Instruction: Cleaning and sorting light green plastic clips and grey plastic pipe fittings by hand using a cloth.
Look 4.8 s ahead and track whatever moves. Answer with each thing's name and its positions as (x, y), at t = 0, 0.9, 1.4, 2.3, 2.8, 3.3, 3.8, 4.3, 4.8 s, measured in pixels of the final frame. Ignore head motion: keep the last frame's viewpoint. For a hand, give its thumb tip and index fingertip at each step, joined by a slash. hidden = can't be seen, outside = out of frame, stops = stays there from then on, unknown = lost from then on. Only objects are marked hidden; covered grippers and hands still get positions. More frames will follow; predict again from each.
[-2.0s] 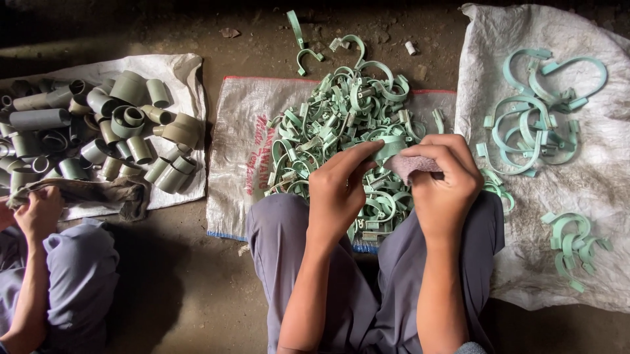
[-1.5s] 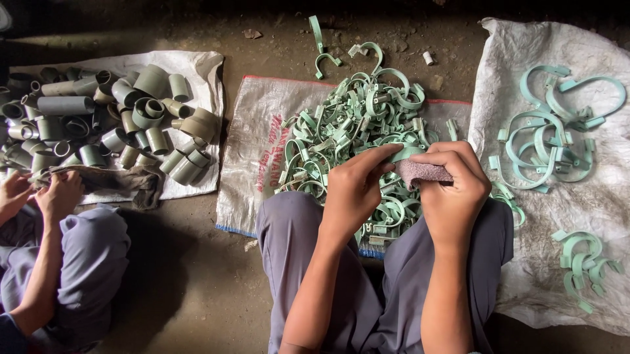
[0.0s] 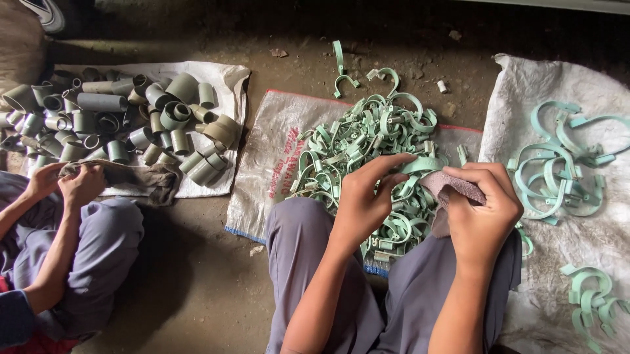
light green plastic clip: (420, 165) (425, 160) (413, 148) (443, 164) (438, 157) (416, 145) (411, 143) (415, 138) (374, 157)
pinkish-brown cloth: (450, 192) (449, 186) (459, 187) (448, 189) (438, 184) (421, 185) (411, 177) (401, 168) (347, 181)
left hand: (399, 176)/(414, 162) (408, 167)/(420, 152) (387, 157)/(392, 140) (421, 168)/(436, 161) (418, 167)/(433, 159) (404, 174)/(421, 167) (384, 176)/(411, 166) (385, 171)/(395, 164) (338, 170)/(336, 164)
right hand: (458, 188)/(448, 170) (454, 179)/(450, 167) (469, 172)/(466, 162) (460, 164)/(466, 159) (452, 163)/(460, 154) (451, 167)/(440, 153) (425, 176)/(424, 162) (423, 171)/(420, 170) (367, 192)/(368, 185)

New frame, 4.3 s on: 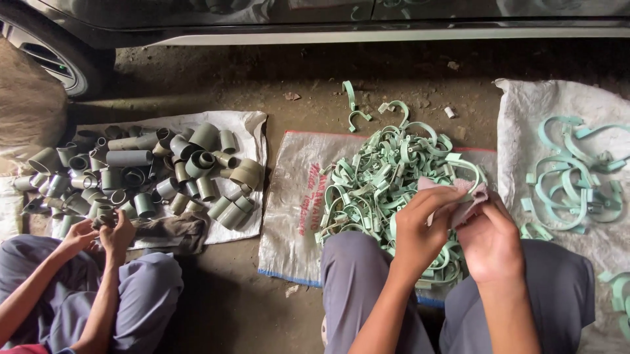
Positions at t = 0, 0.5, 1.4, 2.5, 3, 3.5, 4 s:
light green plastic clip: (471, 170) (442, 192) (503, 212) (511, 216) (475, 192) (452, 185) (437, 183)
pinkish-brown cloth: (456, 198) (412, 216) (502, 231) (499, 237) (501, 204) (471, 209) (458, 214)
left hand: (448, 204)/(461, 196) (407, 207)/(410, 202) (512, 238)/(508, 227) (529, 240)/(529, 222) (461, 205)/(466, 189) (439, 199)/(441, 185) (428, 197)/(429, 185)
right hand: (478, 199)/(477, 198) (436, 225)/(435, 218) (515, 209)/(510, 214) (506, 209)/(502, 204) (526, 178)/(522, 181) (468, 179)/(467, 176) (460, 187)/(455, 190)

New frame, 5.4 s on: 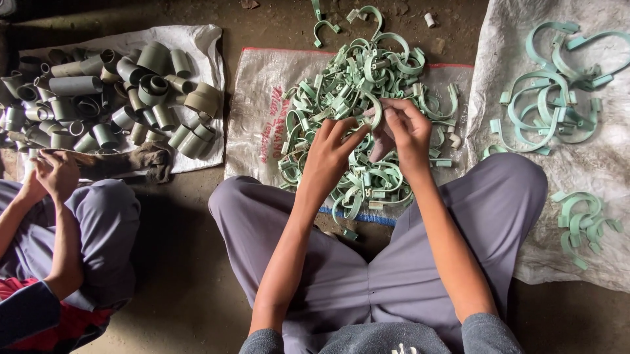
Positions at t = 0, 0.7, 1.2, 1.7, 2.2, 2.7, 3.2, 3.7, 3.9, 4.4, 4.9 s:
light green plastic clip: (375, 108) (386, 121) (375, 123) (373, 109) (365, 126) (353, 129) (369, 125) (351, 130) (356, 131) (360, 126) (350, 124)
pinkish-brown cloth: (382, 138) (395, 137) (392, 144) (393, 132) (381, 138) (366, 138) (381, 119) (365, 141) (364, 148) (372, 128) (362, 147)
left hand: (343, 134)/(368, 129) (362, 130)/(351, 98) (364, 123)/(360, 109) (362, 126)/(356, 112) (370, 136)/(357, 115) (358, 125)/(349, 110) (359, 124)/(349, 103) (361, 127)/(354, 113) (368, 130)/(363, 120) (366, 127)/(361, 118) (356, 122)/(353, 109)
right hand: (388, 110)/(382, 99) (410, 107)/(401, 92) (405, 119)/(400, 99) (395, 124)/(396, 119) (379, 125)/(371, 118) (368, 136)/(364, 141) (385, 118)/(382, 111) (366, 142)/(364, 140) (361, 146)/(362, 144) (375, 125)/(373, 122) (360, 143)/(358, 146)

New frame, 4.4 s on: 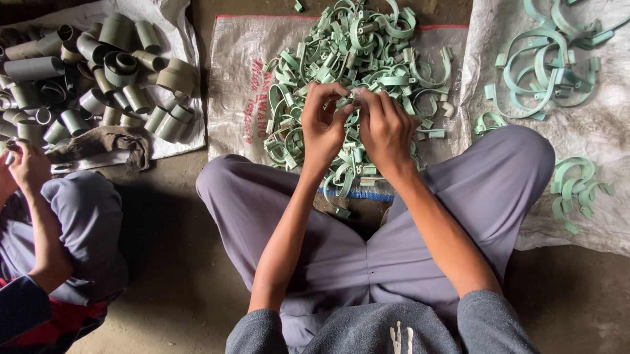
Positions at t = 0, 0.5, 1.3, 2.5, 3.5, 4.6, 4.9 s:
light green plastic clip: (346, 100) (336, 99) (348, 112) (356, 109) (377, 131) (387, 108) (383, 109)
pinkish-brown cloth: (359, 101) (350, 124) (353, 129) (370, 101) (393, 142) (400, 138) (396, 133)
left hand: (352, 102)/(347, 91) (341, 96)/(337, 81) (354, 107)/(355, 93) (358, 108)/(365, 104) (351, 99)/(353, 87) (364, 101)/(371, 94) (349, 94)/(370, 88)
right hand: (363, 98)/(361, 95) (348, 119)/(345, 122) (349, 132)/(352, 140) (370, 104)/(368, 104) (394, 103)/(386, 97) (418, 87)/(398, 79) (413, 92)/(398, 88)

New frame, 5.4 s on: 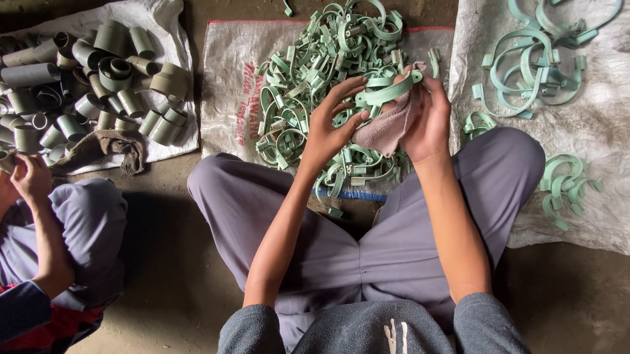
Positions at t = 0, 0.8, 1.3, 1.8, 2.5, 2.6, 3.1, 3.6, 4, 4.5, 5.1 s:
light green plastic clip: (388, 92) (339, 95) (346, 106) (356, 106) (354, 104) (353, 107) (349, 127) (358, 108) (369, 74) (347, 49) (339, 30)
pinkish-brown cloth: (388, 124) (380, 111) (356, 113) (371, 114) (372, 114) (364, 111) (369, 106) (373, 83) (390, 71) (361, 52) (355, 21)
left hand: (372, 114)/(361, 74) (342, 105)/(336, 91) (344, 114)/(344, 102) (353, 116)/(350, 105) (358, 121)/(353, 106) (357, 122)/(356, 111) (325, 119)/(347, 117) (341, 97)/(364, 93) (377, 88)/(366, 99) (355, 67)/(349, 78) (347, 53)/(334, 58)
right hand: (424, 73)/(406, 76) (389, 87)/(386, 79) (355, 105)/(344, 108) (377, 104)/(362, 113) (381, 84)/(365, 88) (370, 100)/(359, 109) (376, 77)/(371, 69) (380, 67)/(377, 60) (401, 51)/(390, 49) (365, 36)/(351, 35) (354, 11)/(352, 5)

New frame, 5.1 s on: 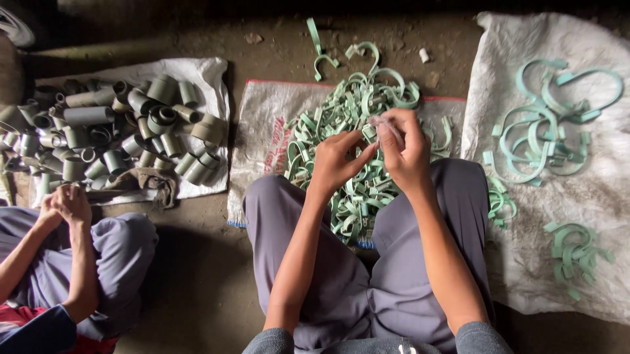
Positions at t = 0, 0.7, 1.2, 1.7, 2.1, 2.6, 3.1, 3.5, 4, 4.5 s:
light green plastic clip: (371, 131) (369, 147) (376, 146) (389, 154) (349, 219) (351, 273) (330, 290) (325, 263) (331, 203) (332, 188)
pinkish-brown cloth: (386, 130) (380, 154) (387, 146) (423, 183) (413, 225) (403, 277) (389, 347) (368, 313) (364, 252) (362, 225)
left hand: (376, 146)/(365, 147) (376, 160)/(365, 159) (380, 162)/(371, 148) (391, 171)/(390, 156) (350, 206)/(373, 215) (333, 239)/(377, 265) (301, 266)/(352, 272) (297, 243)/(350, 235) (307, 198)/(341, 180) (318, 182)/(336, 169)
right hand: (386, 124)/(384, 117) (373, 145)/(361, 144) (387, 138)/(376, 139) (423, 151)/(419, 149) (414, 200)/(408, 198) (404, 262)/(394, 267) (384, 331)/(376, 338) (346, 300)/(341, 304) (343, 233)/(345, 231) (349, 204)/(347, 204)

